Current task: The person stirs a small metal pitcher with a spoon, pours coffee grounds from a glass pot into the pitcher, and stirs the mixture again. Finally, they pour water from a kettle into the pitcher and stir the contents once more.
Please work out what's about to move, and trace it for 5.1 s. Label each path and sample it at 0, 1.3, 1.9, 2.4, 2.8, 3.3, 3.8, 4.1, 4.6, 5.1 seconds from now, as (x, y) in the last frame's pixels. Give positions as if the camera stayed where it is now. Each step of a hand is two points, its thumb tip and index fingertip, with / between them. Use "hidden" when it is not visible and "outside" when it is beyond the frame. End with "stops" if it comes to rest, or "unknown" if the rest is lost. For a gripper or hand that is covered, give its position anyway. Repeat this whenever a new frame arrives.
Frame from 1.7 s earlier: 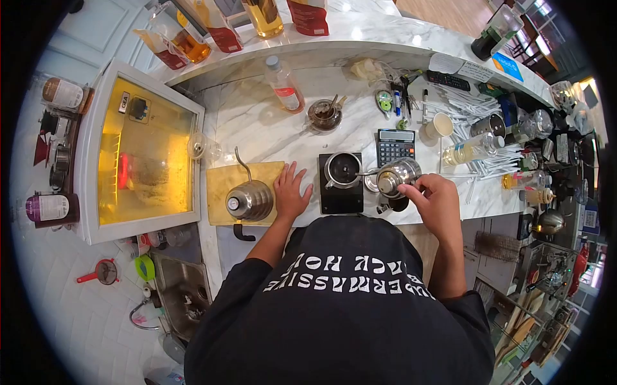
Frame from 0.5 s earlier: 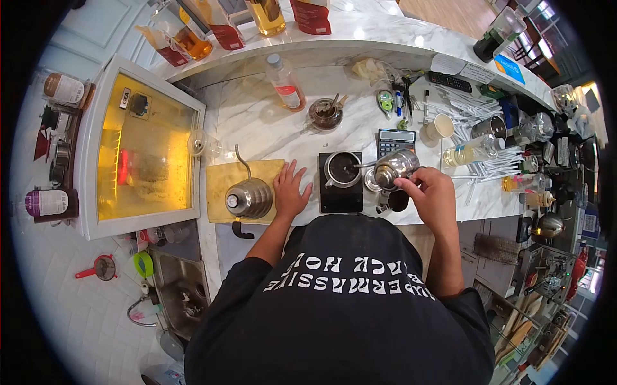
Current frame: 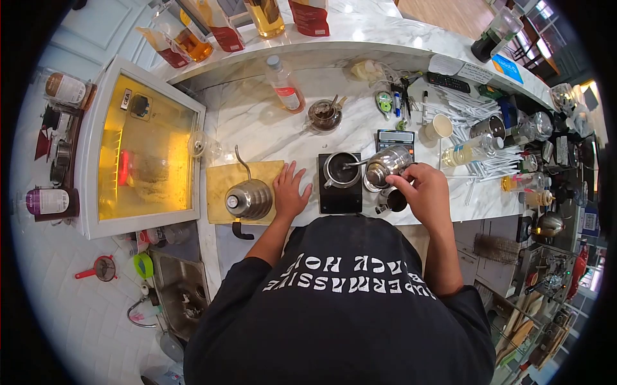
small steel gooseneck kettle: (388, 167) (388, 171) (386, 186) (378, 193) (385, 202) (372, 212) (304, 208) (276, 185) (268, 172) (269, 173)
right hand: (388, 178)/(406, 181) (390, 185)/(404, 193) (387, 197)/(402, 205) (390, 195)/(395, 213) (408, 208)/(401, 222) (399, 216)/(392, 230) (327, 211)/(325, 228) (290, 189)/(288, 203) (277, 178)/(274, 188) (283, 192)/(287, 195)

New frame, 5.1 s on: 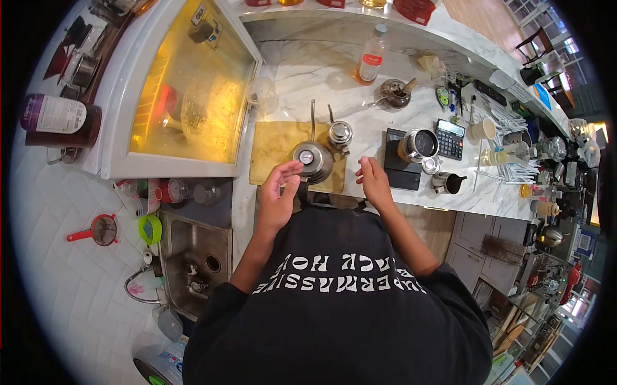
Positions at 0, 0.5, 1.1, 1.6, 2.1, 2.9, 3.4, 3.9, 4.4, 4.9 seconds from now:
dark stirring spoon: (461, 179) (461, 181) (461, 183) (474, 180) (473, 147) (442, 147) stops
left hand: (297, 175)/(297, 161) (406, 173)/(406, 158) (458, 195)/(455, 180) (440, 183)/(437, 171) (415, 161)/(408, 151) (409, 156)/(405, 153) stops
right hand: (362, 157)/(358, 161) (461, 178)/(464, 170) (459, 184)/(459, 183) (476, 183)/(477, 181) (479, 158)/(479, 153) (445, 155)/(445, 149) stops

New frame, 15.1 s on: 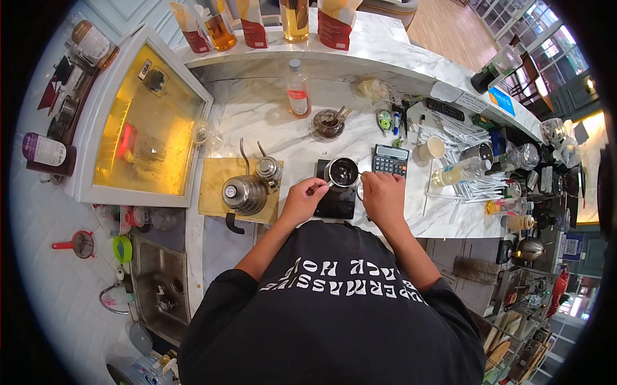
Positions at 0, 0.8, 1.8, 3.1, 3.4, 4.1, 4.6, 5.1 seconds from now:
dark stirring spoon: (354, 172) (358, 170) (356, 171) (358, 170) (360, 174) (406, 205) (399, 210) (401, 203)
right hand: (365, 178)/(364, 175) (369, 176)/(369, 174) (366, 175)/(365, 174) (369, 176)/(369, 177) (371, 181)/(372, 180) (421, 209)/(419, 212) (397, 207)/(401, 208) (403, 169)/(409, 170)

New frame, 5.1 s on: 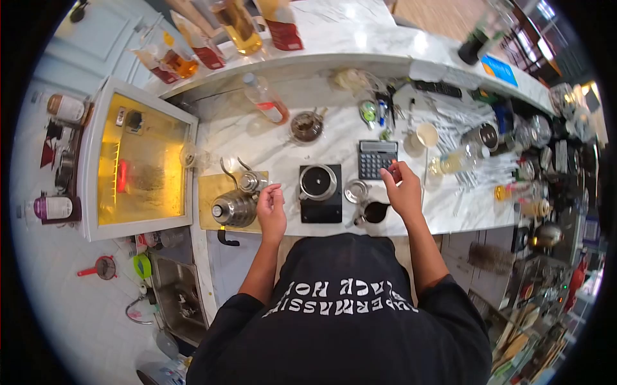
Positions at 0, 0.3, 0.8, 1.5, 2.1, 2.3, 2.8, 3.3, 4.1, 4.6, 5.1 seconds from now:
glass teapot with coffee grounds: (307, 127) (307, 127) (305, 128) (293, 144) (301, 191) (302, 196) (285, 193) (284, 191) (291, 182) (298, 177) (292, 174)
silver metal spoon: (314, 116) (314, 116) (314, 116) (314, 116) (334, 197) (339, 202) (329, 201) (324, 201) (323, 196) (326, 180) (332, 176)
left hand: (277, 188)/(279, 183) (285, 144)/(275, 139) (298, 136)/(293, 145) (277, 170)/(273, 180) (285, 226)/(273, 227) (285, 233)/(274, 233) (274, 229)/(265, 234) (275, 225)/(267, 233) (285, 216)/(277, 225) (293, 207)/(287, 216) (287, 201)/(284, 210)
right hand: (382, 170)/(390, 168) (347, 148)/(355, 145) (349, 148)/(353, 148) (328, 171)/(330, 143) (325, 234)/(316, 227) (332, 244)/(325, 240) (321, 246)/(310, 243) (311, 240)/(299, 234) (323, 220)/(314, 212) (338, 182)/(325, 180) (351, 176)/(338, 174)

